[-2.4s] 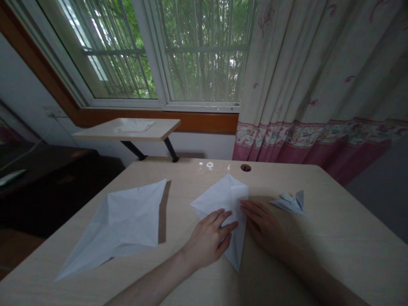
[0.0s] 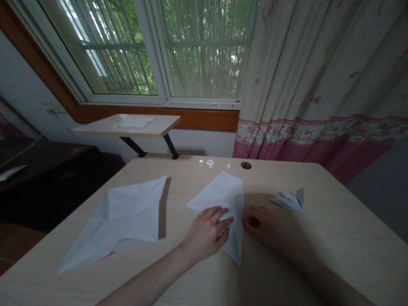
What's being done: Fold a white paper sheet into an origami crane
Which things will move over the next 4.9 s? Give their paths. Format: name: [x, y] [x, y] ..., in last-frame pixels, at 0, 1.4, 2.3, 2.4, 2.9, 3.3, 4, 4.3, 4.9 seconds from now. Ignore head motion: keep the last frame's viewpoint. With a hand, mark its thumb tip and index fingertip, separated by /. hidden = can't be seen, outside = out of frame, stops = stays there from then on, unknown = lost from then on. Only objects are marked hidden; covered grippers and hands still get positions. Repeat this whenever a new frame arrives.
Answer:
left hand: [227, 230]/[234, 221] [227, 229]/[235, 221] [226, 230]/[234, 221] [226, 230]/[235, 221] [225, 230]/[235, 222] [225, 230]/[235, 222] [226, 229]/[235, 222] [228, 226]/[232, 223] [232, 233]/[238, 229]
right hand: [249, 219]/[249, 225] [247, 247]/[252, 253] [239, 265]/[249, 263] [236, 258]/[248, 257] [250, 218]/[251, 228] [251, 214]/[253, 225] [247, 221]/[252, 232] [247, 223]/[251, 234] [252, 224]/[242, 222]

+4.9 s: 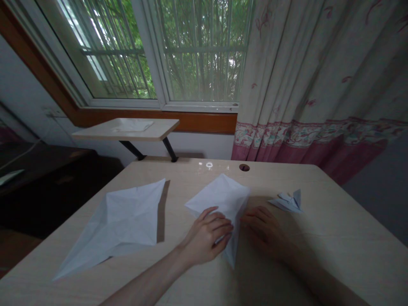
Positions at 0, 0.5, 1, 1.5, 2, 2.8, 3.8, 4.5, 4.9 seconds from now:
white square paper sheet: [223, 211] [225, 210] [226, 211] [225, 208] [225, 204] [224, 203] [224, 202] [238, 213] [242, 216]
left hand: [230, 235]/[237, 231] [234, 252]/[240, 242] [237, 275]/[242, 234] [233, 247]/[235, 227] [220, 227]/[220, 211] [228, 240]/[236, 235] [225, 224]/[228, 212] [224, 223]/[229, 212] [225, 228]/[230, 225]
right hand: [250, 226]/[241, 225] [250, 219]/[241, 216] [250, 216]/[244, 219] [247, 221]/[242, 222] [247, 223]/[243, 224] [250, 220]/[239, 212] [252, 224]/[237, 215] [252, 232]/[242, 232] [251, 230]/[242, 232]

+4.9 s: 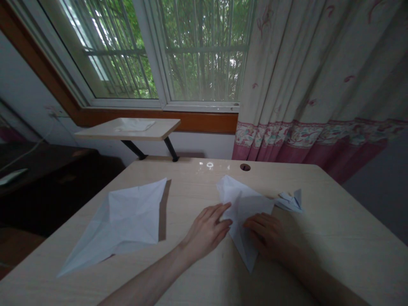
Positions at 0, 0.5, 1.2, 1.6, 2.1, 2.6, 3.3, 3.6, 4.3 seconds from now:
left hand: [226, 227]/[231, 224] [228, 234]/[236, 231] [227, 231]/[231, 233] [225, 231]/[229, 231] [225, 223]/[224, 222] [225, 224]/[222, 224] [227, 234]/[222, 226] [229, 239]/[224, 221] [234, 257]/[226, 204]
right hand: [252, 229]/[243, 231] [250, 225]/[240, 224] [243, 222]/[246, 231] stops

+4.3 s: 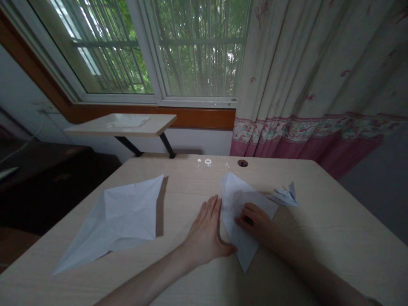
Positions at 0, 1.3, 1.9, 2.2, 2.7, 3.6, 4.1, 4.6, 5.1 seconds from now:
white square paper sheet: [244, 214] [244, 213] [244, 215] [244, 215] [243, 214] [240, 211] [233, 209] [227, 202] [227, 197]
left hand: [231, 250]/[223, 200] [241, 271]/[223, 205] [222, 222]/[219, 195] [219, 219]/[217, 194] [219, 220]/[217, 193] [230, 250]/[244, 233] [242, 259]/[246, 247] [236, 245]/[227, 214] [229, 229]/[221, 206]
right hand: [239, 217]/[244, 225] [238, 217]/[243, 225] [239, 218]/[243, 226] [239, 218]/[243, 227] [239, 217]/[243, 226] [250, 207]/[246, 212] [247, 206]/[238, 203] [247, 210]/[238, 203] [246, 215]/[236, 206]

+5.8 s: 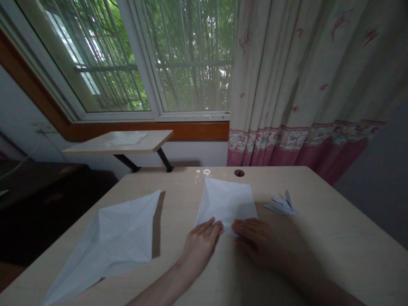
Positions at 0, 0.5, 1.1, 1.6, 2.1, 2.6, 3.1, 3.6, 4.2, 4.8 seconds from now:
white square paper sheet: [226, 207] [226, 205] [227, 207] [227, 209] [226, 212] [223, 217] [221, 218] stops
left hand: [220, 231]/[223, 227] [217, 226]/[220, 220] [219, 226]/[221, 221] [221, 230]/[222, 222] [220, 233]/[225, 226] [222, 241]/[230, 234] [225, 240]/[228, 228] [225, 241]/[229, 232] [226, 246]/[235, 232] [225, 245]/[234, 232]
right hand: [243, 239]/[231, 229] [250, 220]/[242, 212] [254, 227]/[249, 222] [253, 228]/[240, 226] [246, 226]/[233, 218] [243, 227]/[233, 217] [247, 223]/[234, 212] [247, 224]/[234, 213] [247, 223]/[233, 211] [246, 224]/[233, 210]

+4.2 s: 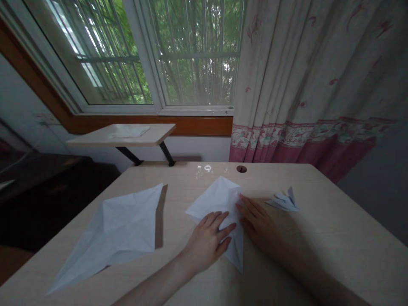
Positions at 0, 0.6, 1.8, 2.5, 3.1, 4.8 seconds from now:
right hand: [249, 218]/[236, 206] [248, 218]/[236, 205] [248, 216]/[246, 220] [248, 221]/[245, 225] [246, 234]/[246, 237] [243, 255]/[253, 265]

